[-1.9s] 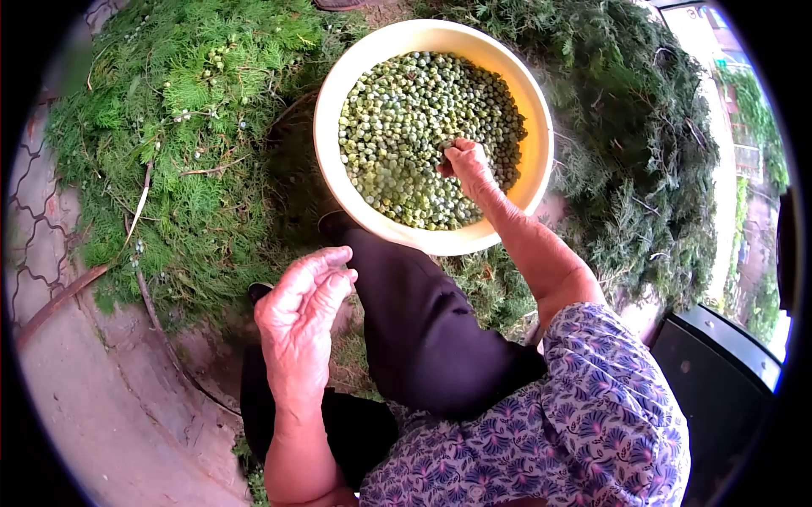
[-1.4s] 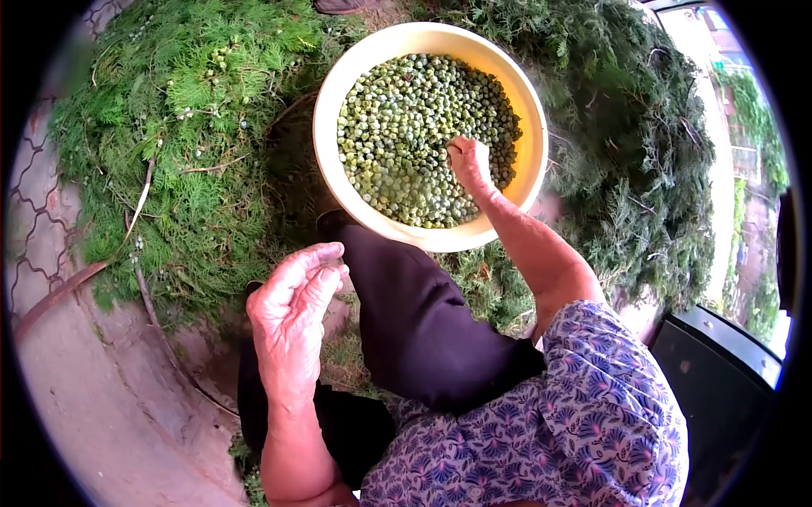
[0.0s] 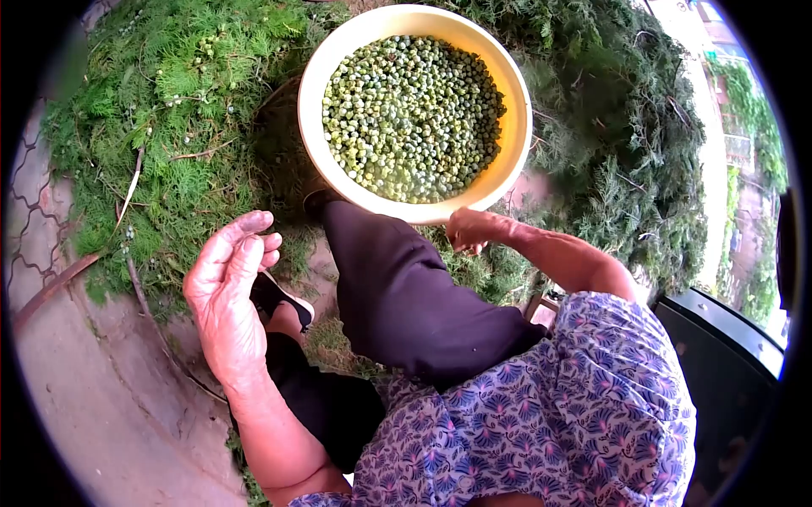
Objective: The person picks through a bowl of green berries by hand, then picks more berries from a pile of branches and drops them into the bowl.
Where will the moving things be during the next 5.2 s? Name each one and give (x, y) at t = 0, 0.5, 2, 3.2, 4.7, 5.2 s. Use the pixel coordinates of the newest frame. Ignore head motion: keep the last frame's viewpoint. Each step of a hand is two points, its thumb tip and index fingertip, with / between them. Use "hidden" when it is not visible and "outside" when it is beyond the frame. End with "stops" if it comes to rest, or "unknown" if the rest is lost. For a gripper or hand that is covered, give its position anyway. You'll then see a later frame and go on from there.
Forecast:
left hand: (248, 236)/(255, 215) (264, 231)/(266, 214) (272, 227)/(277, 211) (283, 227)/(289, 212) (370, 201)/(365, 176) (371, 200)/(368, 181)
right hand: (453, 236)/(454, 241) (353, 115)/(346, 89) (402, 183)/(400, 170) (410, 112)/(408, 116) (414, 152)/(419, 151) (441, 149)/(441, 153)

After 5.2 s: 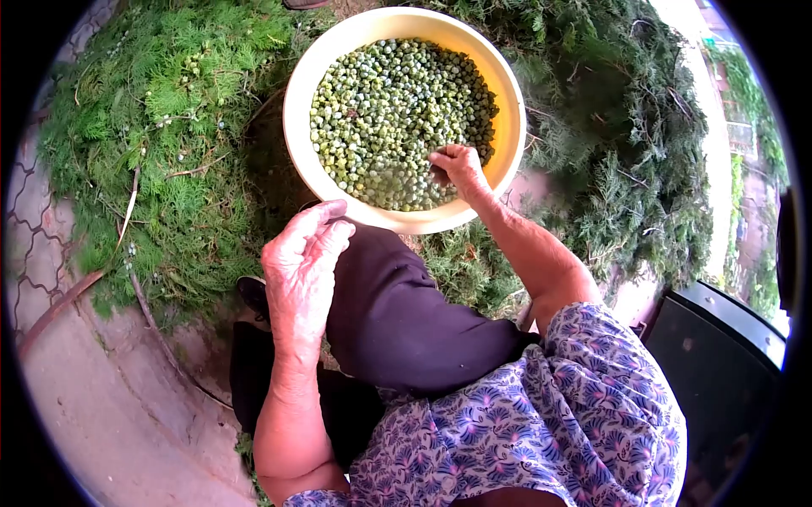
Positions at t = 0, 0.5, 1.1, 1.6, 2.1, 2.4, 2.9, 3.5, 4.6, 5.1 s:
left hand: (343, 225)/(342, 204) (333, 233)/(333, 214) (271, 244)/(274, 224) (204, 422)/(191, 413) (242, 462)/(231, 457) (246, 472)/(236, 468) (249, 477)/(240, 474) (196, 436)/(187, 428) (227, 436)/(215, 420) (226, 440)/(210, 420)
right hand: (430, 155)/(431, 159) (448, 169)/(452, 168) (448, 163)/(453, 163) (470, 244)/(465, 234) (377, 402)/(347, 395) (390, 392)/(364, 388) (406, 328)/(371, 292) (180, 121)/(177, 97) (185, 285)/(158, 262) (211, 271)/(200, 265)

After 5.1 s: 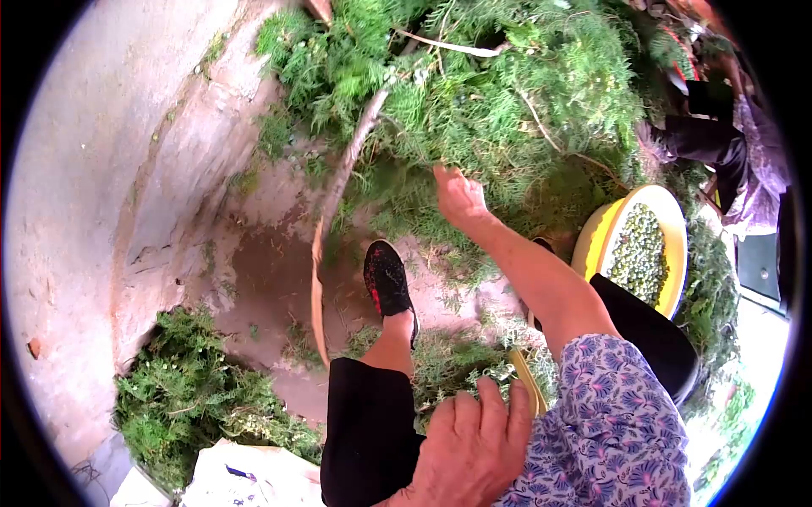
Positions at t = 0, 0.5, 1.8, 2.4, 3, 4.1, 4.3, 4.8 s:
large cypress branch with pale split stem: (457, 48) (457, 48) (334, 265) (343, 261) stops
flat cypress sprig with a few pale berries: hidden hidden hidden (502, 208) (490, 210) (665, 240) (674, 242) (662, 247)
left hand: (505, 429)/(515, 386) (514, 409)/(530, 367) (528, 382)/(545, 340) (544, 375)/(555, 338) (550, 372)/(562, 335) (663, 291)/(649, 251) (677, 287)/(665, 263) (661, 269)/(641, 299)
right hand: (448, 190)/(441, 170) (434, 184)/(433, 159) (366, 236)/(371, 242) (547, 194)/(547, 190) (532, 217)/(530, 203) (650, 270)/(646, 249) (669, 251)/(663, 262) (749, 202)/(746, 187)

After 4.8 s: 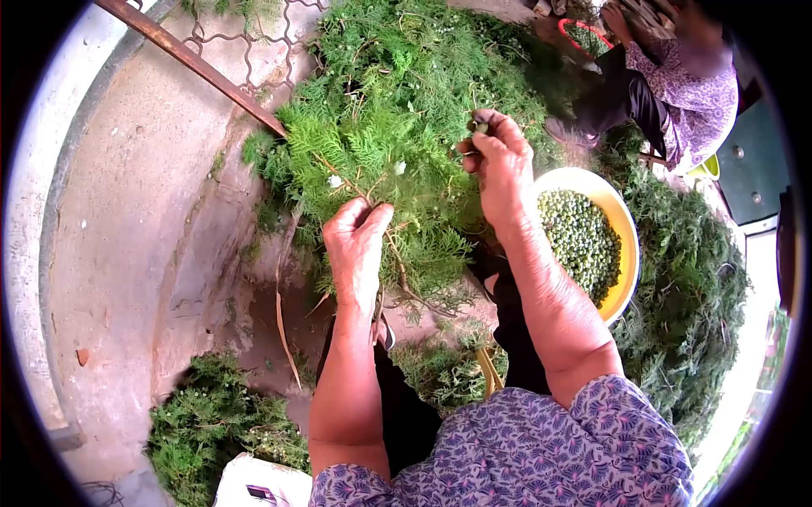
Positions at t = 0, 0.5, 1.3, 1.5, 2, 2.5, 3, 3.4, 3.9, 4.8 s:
flat cypress sprig with a few pale berries: (374, 196) (370, 195) (363, 197) (373, 193) (383, 193) (382, 196) (386, 193) (349, 217) (344, 232) (366, 206)
left hand: (387, 206)/(379, 224) (379, 193)/(378, 204) (365, 195)/(367, 207) (381, 197)/(382, 212) (388, 194)/(393, 192) (406, 211)/(398, 227) (391, 201)/(395, 207) (321, 203)/(338, 201) (301, 222)/(313, 218) (331, 183)/(349, 185)
right hand: (474, 130)/(470, 123) (418, 171)/(415, 170) (420, 163)/(416, 160) (403, 172)/(405, 173) (421, 162)/(422, 167) (411, 171)/(408, 150) (469, 117)/(465, 120) (440, 140)/(433, 146) (514, 150)/(505, 150) (453, 267)/(452, 248)

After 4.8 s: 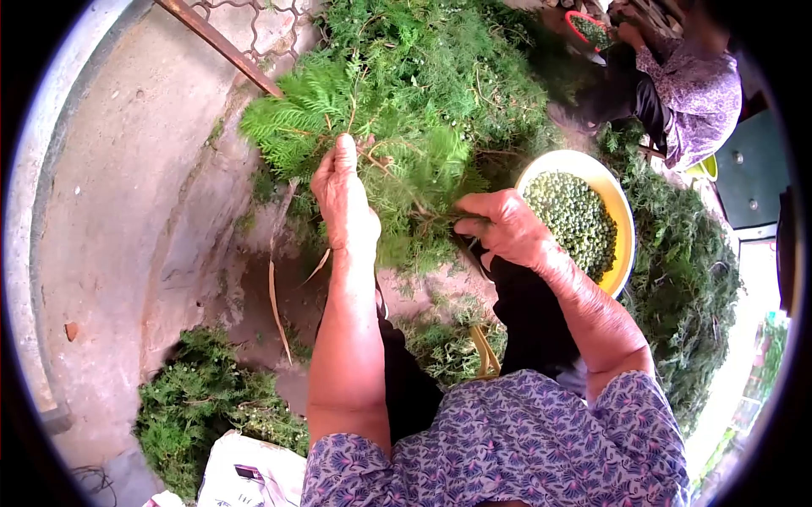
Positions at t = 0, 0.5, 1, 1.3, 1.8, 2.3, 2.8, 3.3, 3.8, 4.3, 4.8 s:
flat cypress sprig with a few pale berries: (374, 158) (479, 161) (678, 252) hidden hidden hidden hidden hidden hidden hidden hidden
small cypress sprig with green berry clusters: hidden hidden (425, 237) (425, 237) (425, 237) (418, 208) (384, 145) (347, 173) (380, 165) stops
left hand: (340, 134)/(357, 139) (385, 153)/(384, 150) (333, 163)/(338, 160) (306, 163)/(314, 159) (296, 177)/(309, 170) (298, 177)/(308, 171) (350, 168)/(364, 168) (356, 154)/(360, 157) (424, 168)/(421, 170) (407, 164)/(412, 172) (419, 173)/(421, 177)
right hand: (459, 226)/(458, 207) (553, 212)/(550, 200) (684, 278)/(685, 276) (499, 162)/(497, 160) (410, 276)/(411, 265) (418, 240)/(422, 230) (394, 199)/(398, 190) (421, 181)/(413, 171) (421, 144)/(427, 126) (452, 113)/(444, 126) (430, 151)/(425, 149)

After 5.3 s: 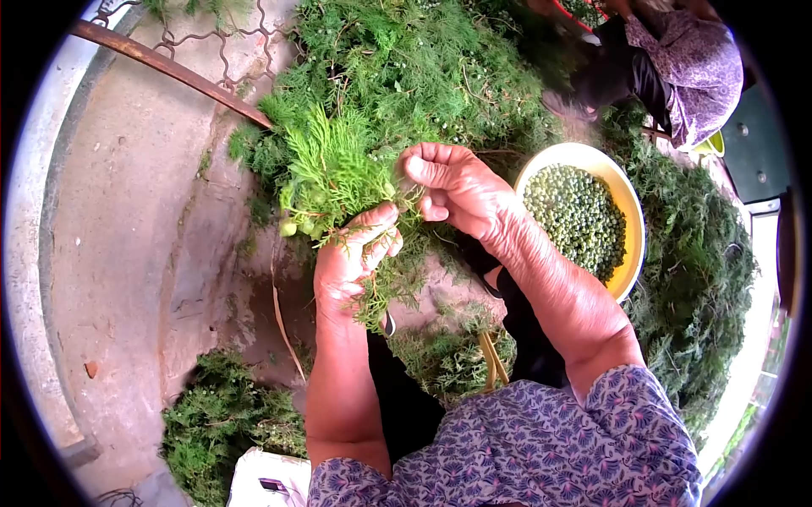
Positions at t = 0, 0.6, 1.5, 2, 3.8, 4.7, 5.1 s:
small cypress sprig with green berry clusters: (345, 196) (350, 198) (337, 214) (354, 196) (436, 313) (564, 318) (511, 307)
left hand: (384, 211)/(399, 209) (390, 205)/(401, 208) (327, 180)/(342, 178) (369, 204)/(383, 198) (452, 353)/(457, 338) (540, 351)/(539, 349) (501, 348)/(499, 343)
right hand: (404, 168)/(401, 170) (399, 181)/(401, 178) (391, 211)/(393, 192) (452, 123)/(449, 125) (618, 272)/(617, 255) (628, 337)/(627, 337) (627, 351)/(624, 341)

